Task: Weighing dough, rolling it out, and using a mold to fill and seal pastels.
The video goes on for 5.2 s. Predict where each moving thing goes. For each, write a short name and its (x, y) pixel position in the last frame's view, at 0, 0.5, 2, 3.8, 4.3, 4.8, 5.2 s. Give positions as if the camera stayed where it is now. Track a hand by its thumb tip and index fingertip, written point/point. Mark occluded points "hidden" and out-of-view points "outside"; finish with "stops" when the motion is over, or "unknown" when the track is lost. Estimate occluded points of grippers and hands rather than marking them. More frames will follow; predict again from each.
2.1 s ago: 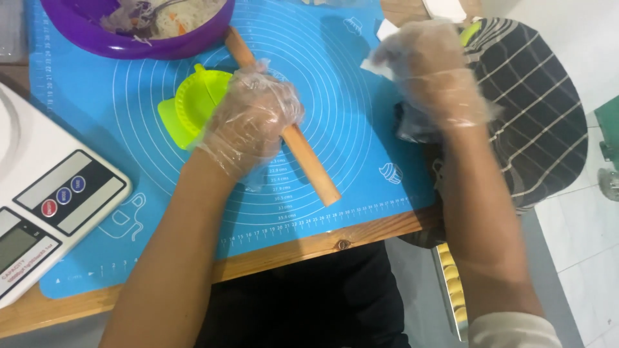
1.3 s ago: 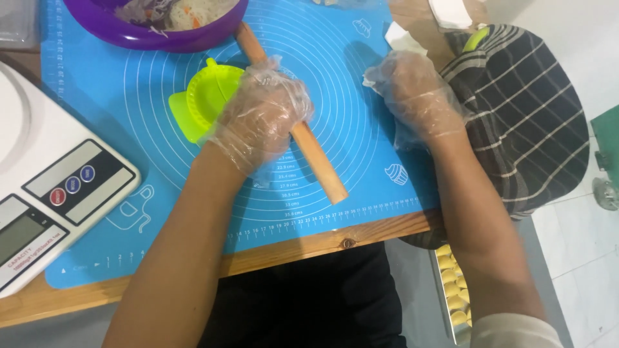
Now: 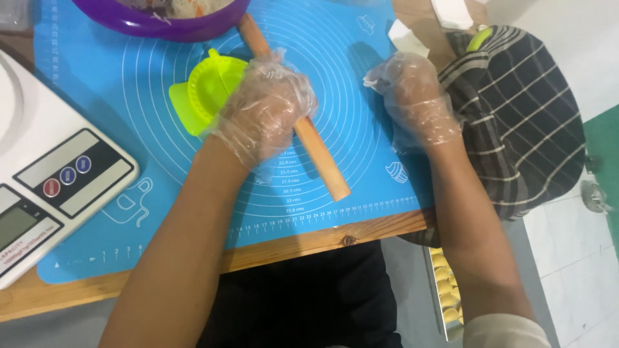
small crumpled white tissue: (374, 80) (370, 78) (372, 82) (398, 115) (380, 86) (371, 67) (373, 61)
right hand: (379, 74)/(372, 79) (368, 76)/(368, 75) (373, 76)/(371, 78) (407, 112)/(407, 112) (379, 71)/(378, 82) (418, 76)/(405, 68) (388, 70)/(378, 65)

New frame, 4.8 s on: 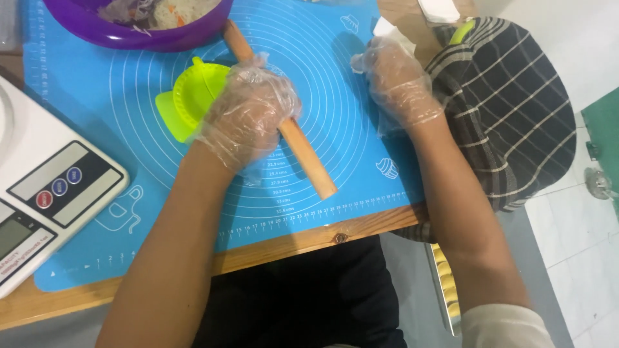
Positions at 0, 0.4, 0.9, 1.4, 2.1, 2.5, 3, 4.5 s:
wooden rolling pin: (279, 110) (279, 109) (280, 107) (278, 111) (278, 108) (279, 111) (282, 112) (341, 146)
small crumpled white tissue: (360, 64) (361, 57) (371, 58) (363, 101) (355, 82) (337, 245) (359, 243) hidden
left hand: (270, 109)/(292, 118) (271, 111)/(294, 117) (272, 106)/(294, 115) (271, 109)/(290, 119) (273, 105)/(292, 117) (277, 103)/(292, 120) (283, 107)/(295, 120) (340, 139)/(349, 148)
right hand: (407, 70)/(393, 63) (376, 66)/(367, 62) (394, 61)/(385, 62) (382, 104)/(388, 107) (372, 71)/(373, 67) (356, 231)/(342, 220) (381, 244)/(361, 249) (354, 210)/(371, 138)

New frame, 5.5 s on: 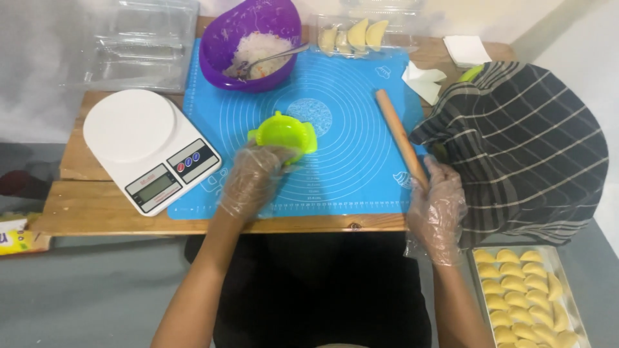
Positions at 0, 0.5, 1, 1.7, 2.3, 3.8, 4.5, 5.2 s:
wooden rolling pin: (405, 145) (403, 144) (406, 142) (406, 123) (405, 117) (404, 118) (404, 124) (404, 128)
lime green pastry mold: (282, 137) (295, 153) (315, 171) (317, 146) (323, 148) (363, 88) stops
left hand: (294, 169)/(295, 161) (301, 180)/(307, 172) (304, 201)/(306, 192) (284, 174)/(295, 149) (296, 190)/(303, 159) (348, 118)/(348, 115) (355, 122)/(354, 112) (350, 120)/(359, 124)
right hand: (415, 184)/(425, 159) (411, 181)/(419, 162) (415, 179)/(420, 162) (417, 172)/(424, 150) (411, 177)/(425, 153) (405, 167)/(415, 148) (405, 171)/(420, 151) (403, 173)/(416, 153)

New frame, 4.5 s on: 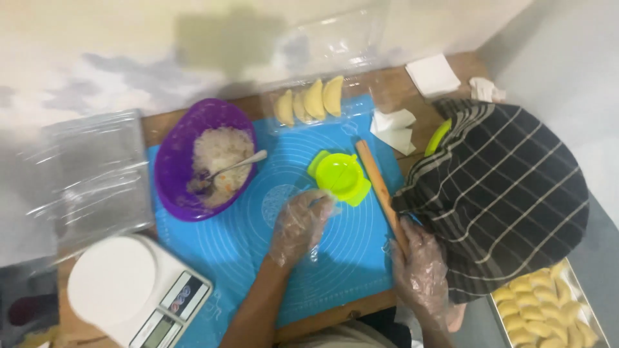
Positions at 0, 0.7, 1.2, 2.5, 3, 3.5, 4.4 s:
left hand: (335, 207)/(331, 198) (330, 213)/(339, 209) (334, 208)/(344, 206) (331, 204)/(339, 199) (330, 208)/(341, 202) (334, 207)/(344, 200) (333, 212)/(340, 192)
right hand: (395, 242)/(405, 216) (393, 246)/(402, 220) (396, 242)/(408, 222) (401, 243)/(411, 225) (397, 244)/(409, 226) (412, 246)/(416, 237) (408, 251)/(411, 240)

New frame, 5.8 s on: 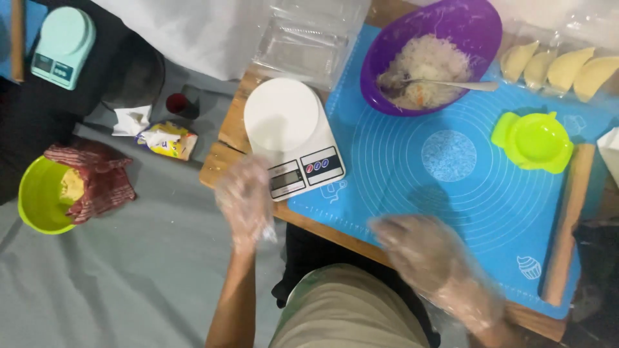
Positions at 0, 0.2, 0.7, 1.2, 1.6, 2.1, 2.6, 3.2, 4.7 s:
black checked cloth: (600, 276) (600, 276) (600, 276) (600, 276) (600, 276) (600, 276) (600, 276) (600, 276) outside
left hand: (254, 162)/(260, 177) (241, 120)/(237, 109) (248, 109)/(257, 120) (248, 103)/(258, 110) (246, 104)/(255, 117) (247, 109)/(255, 124) (243, 100)/(253, 120) (253, 117)/(263, 118) (584, 245)/(599, 229)
right hand: (386, 236)/(372, 218) (332, 218)/(338, 197) (304, 190)/(335, 183) (312, 176)/(315, 164) (311, 181)/(309, 162) (310, 182)/(312, 166) (309, 181)/(315, 168) (310, 181)/(316, 173) outside

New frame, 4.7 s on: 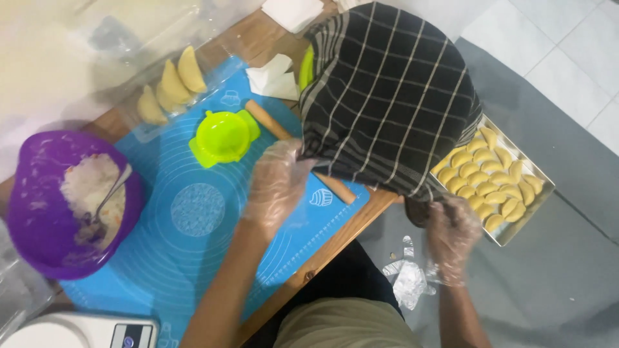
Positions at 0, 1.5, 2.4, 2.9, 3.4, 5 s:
black checked cloth: (387, 102) (394, 54) stops
small piece of yellow dough: hidden hidden (399, 116) (405, 117) (413, 123) (262, 283)
left hand: (321, 162)/(311, 148) (358, 128)/(365, 130) (384, 136)/(388, 99) (385, 124)/(385, 115) (392, 131)/(392, 116) (287, 247)/(281, 210)
right hand: (429, 199)/(437, 197) (384, 141)/(410, 145) (383, 123)/(392, 115) (395, 123)/(395, 115) (400, 125)/(399, 114) (295, 276)/(256, 274)

